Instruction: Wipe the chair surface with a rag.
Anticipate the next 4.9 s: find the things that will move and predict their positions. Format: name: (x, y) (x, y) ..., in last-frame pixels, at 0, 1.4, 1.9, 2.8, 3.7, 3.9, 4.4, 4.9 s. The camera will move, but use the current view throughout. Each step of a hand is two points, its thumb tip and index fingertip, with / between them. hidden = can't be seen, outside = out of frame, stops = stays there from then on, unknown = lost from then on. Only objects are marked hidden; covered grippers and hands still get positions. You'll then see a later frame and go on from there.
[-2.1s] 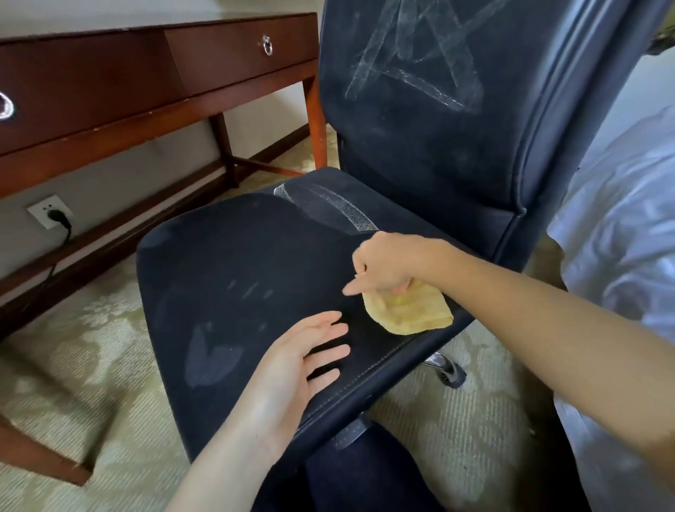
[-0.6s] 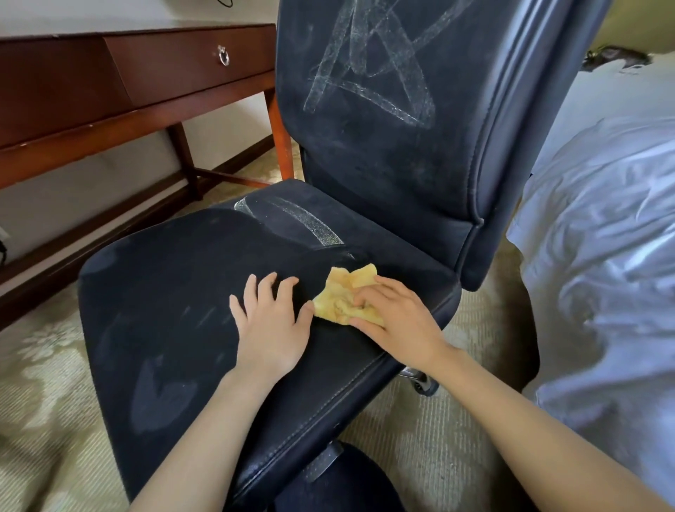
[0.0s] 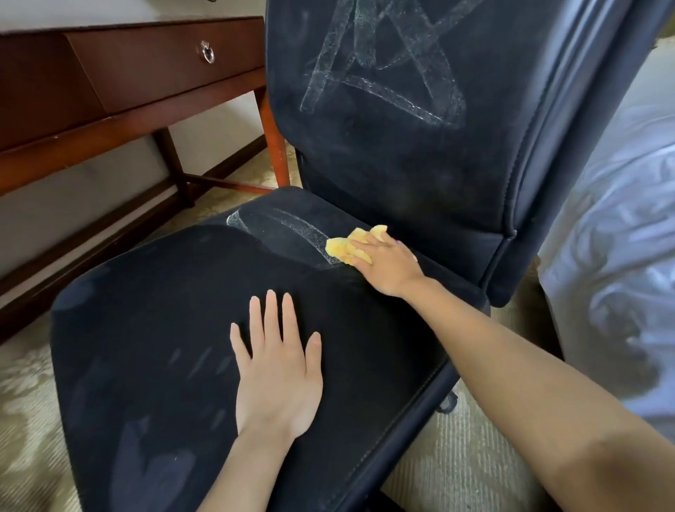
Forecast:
yellow rag: (361, 245) (371, 264) (399, 324) (394, 280) (249, 475) (322, 420) (337, 283) (213, 320)
black leather office chair: (353, 259) (353, 259) (353, 259) (353, 259) (337, 269) (330, 269) (301, 280) (260, 271)
left hand: (308, 330)/(278, 287) (320, 327)/(276, 286) (322, 331)/(272, 291) (332, 314)/(290, 282) (137, 409)/(132, 372) (156, 424)/(146, 385) (211, 469)/(190, 409) (356, 491)/(293, 425)
right hand: (353, 254)/(349, 237) (356, 273)/(353, 251) (398, 350)/(390, 313) (375, 284)/(370, 264) outside/(218, 488) (330, 448)/(314, 414) (334, 291)/(333, 280) (198, 336)/(190, 319)

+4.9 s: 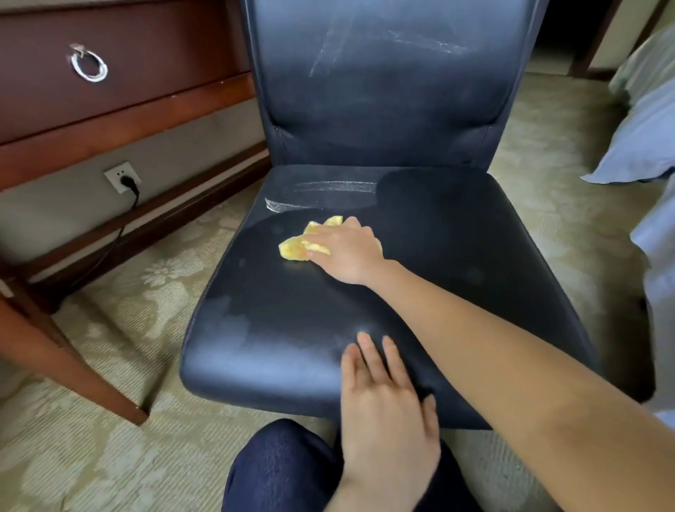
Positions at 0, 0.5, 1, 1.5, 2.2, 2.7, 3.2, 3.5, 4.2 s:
yellow rag: (321, 240) (280, 281) (391, 331) (405, 224) (339, 254) (447, 234) (364, 223) (332, 267) (406, 261)
black leather office chair: (382, 190) (349, 190) (333, 191) (308, 199) (295, 215) (289, 220) (279, 219) (284, 217) (283, 224)
left hand: (425, 380)/(383, 319) (311, 361)/(320, 377) (298, 283)/(274, 243) (361, 320)/(356, 301) (425, 341)/(406, 307) (407, 351)/(411, 319) (252, 264)/(246, 242) (261, 265)/(254, 241) (263, 274)/(255, 247)
right hand: (309, 248)/(302, 237) (283, 299)/(263, 283) (393, 353)/(371, 329) (401, 232)/(395, 215) (344, 267)/(323, 257) (450, 250)/(436, 236) (350, 230)/(350, 223) (317, 281)/(304, 258) (407, 274)/(395, 253)

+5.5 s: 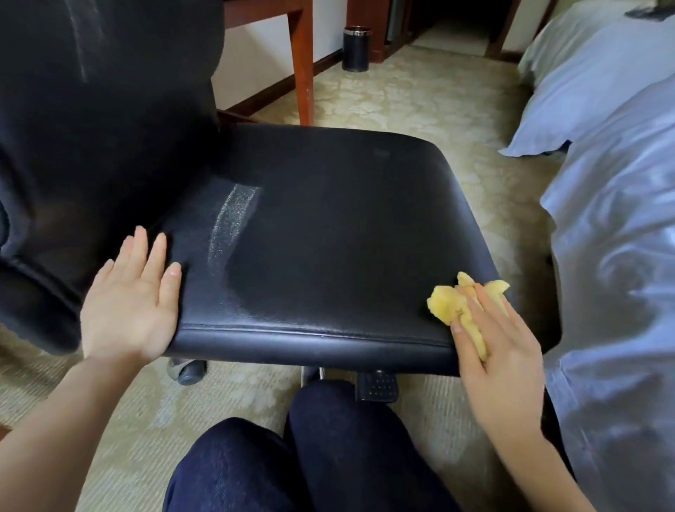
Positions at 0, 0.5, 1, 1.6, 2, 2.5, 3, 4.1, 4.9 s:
yellow rag: (464, 307) (407, 239) (281, 177) (253, 290) (295, 223) (239, 166) (201, 193) (256, 162) (208, 235)
black leather office chair: (216, 201) (206, 200) (187, 195) (189, 194) (186, 194) (184, 192) (183, 192) (173, 187) (176, 188)
left hand: (172, 265)/(155, 234) (179, 265)/(161, 238) (172, 264)/(165, 232) (165, 267)/(161, 230) (165, 267)/(162, 232) (166, 272)/(163, 247) (162, 272)/(149, 241) (162, 273)/(144, 242) (145, 270)/(135, 245)
right hand: (459, 319)/(455, 284) (384, 246)/(384, 220) (264, 181)/(264, 165) (247, 309)/(214, 287) (299, 237)/(271, 221) (231, 170)/(235, 163) (187, 202)/(180, 199) (249, 165)/(258, 157) (206, 255)/(180, 237)

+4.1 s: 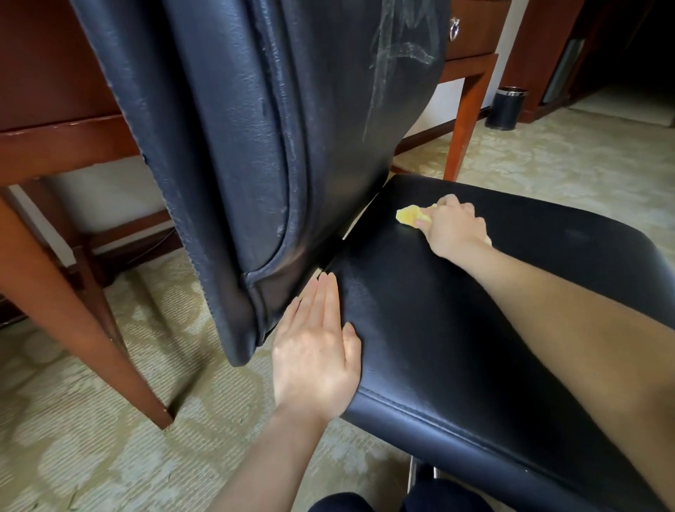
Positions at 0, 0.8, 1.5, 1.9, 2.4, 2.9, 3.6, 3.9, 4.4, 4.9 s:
yellow rag: (427, 219) (384, 290) (380, 259) (335, 277) (416, 407) (423, 299) (323, 344) (408, 397) (492, 288) (357, 275)
black leather office chair: (371, 238) (377, 241) (376, 248) (372, 250) (380, 257) (377, 253) (360, 265) (357, 264) (369, 260) (368, 263)
left hand: (343, 321)/(326, 281) (331, 314)/(321, 283) (325, 393)/(307, 347) (310, 410)/(310, 345) (293, 422)/(299, 346) (300, 421)/(302, 346) (267, 431)/(278, 367) (272, 447)/(293, 379) (322, 436)/(312, 356) (319, 438)/(316, 359)
right hand: (422, 221)/(429, 212) (379, 310)/(356, 283) (385, 271)/(372, 253) (322, 288)/(306, 279) (429, 457)/(384, 430) (428, 311)/(409, 285) (315, 373)/(282, 333) (430, 428)/(377, 407) (497, 296)/(486, 276) (331, 275)/(325, 265)

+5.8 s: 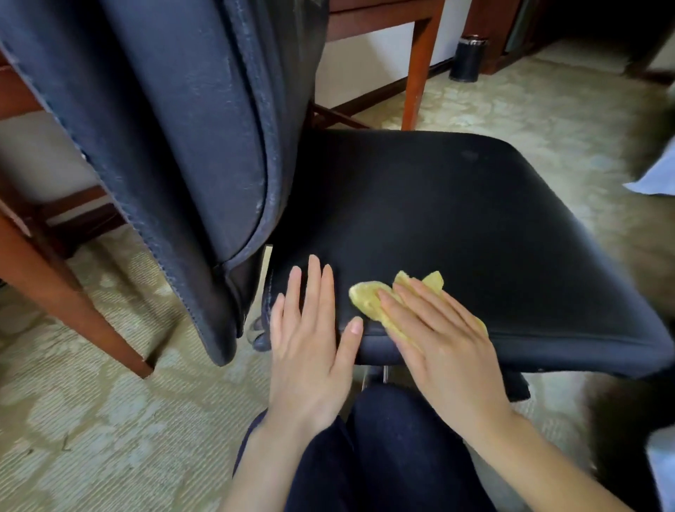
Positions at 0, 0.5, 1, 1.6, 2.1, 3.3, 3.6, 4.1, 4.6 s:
yellow rag: (403, 302) (634, 309) (487, 290) (354, 206) (400, 312) (501, 246) (427, 238) (473, 347) (580, 301)
black leather office chair: (311, 201) (310, 204) (310, 206) (311, 203) (314, 200) (335, 182) (329, 184) stops
left hand: (352, 315)/(324, 260) (368, 323)/(332, 277) (366, 323)/(329, 281) (359, 320)/(325, 274) (342, 312)/(310, 257) (353, 274)/(328, 227) (344, 274)/(330, 230) (348, 271)/(325, 232) (350, 275)/(325, 238)
right hand: (400, 324)/(386, 290) (630, 313)/(632, 286) (458, 287)/(456, 263) (334, 218)/(318, 204) (392, 328)/(358, 325) (466, 249)/(467, 222) (399, 236)/(389, 217) (446, 369)/(433, 333) (564, 300)/(557, 271)

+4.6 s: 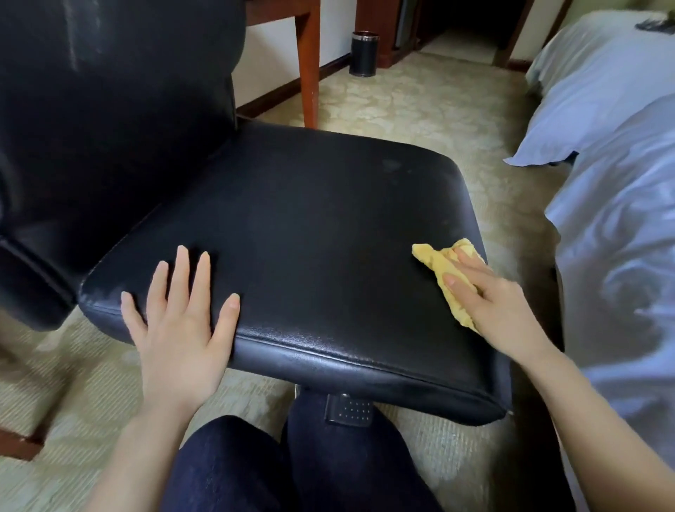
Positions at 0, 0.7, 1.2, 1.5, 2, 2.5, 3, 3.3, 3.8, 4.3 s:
yellow rag: (454, 277) (400, 167) (330, 215) (291, 260) (278, 226) outside hidden hidden hidden hidden
black leather office chair: (211, 195) (206, 193) (211, 190) (216, 184) (221, 175) (175, 57) (175, 57) (162, 48) (133, 16) (74, 39)
left hand: (232, 294)/(202, 257) (228, 292)/(208, 258) (224, 290)/(209, 256) (217, 290)/(202, 247) (241, 288)/(214, 254) outside unknown
right hand: (442, 277)/(431, 252) (381, 159)/(384, 155) (309, 221)/(287, 208) (269, 282)/(239, 267) (261, 202)/(251, 230) outside unknown

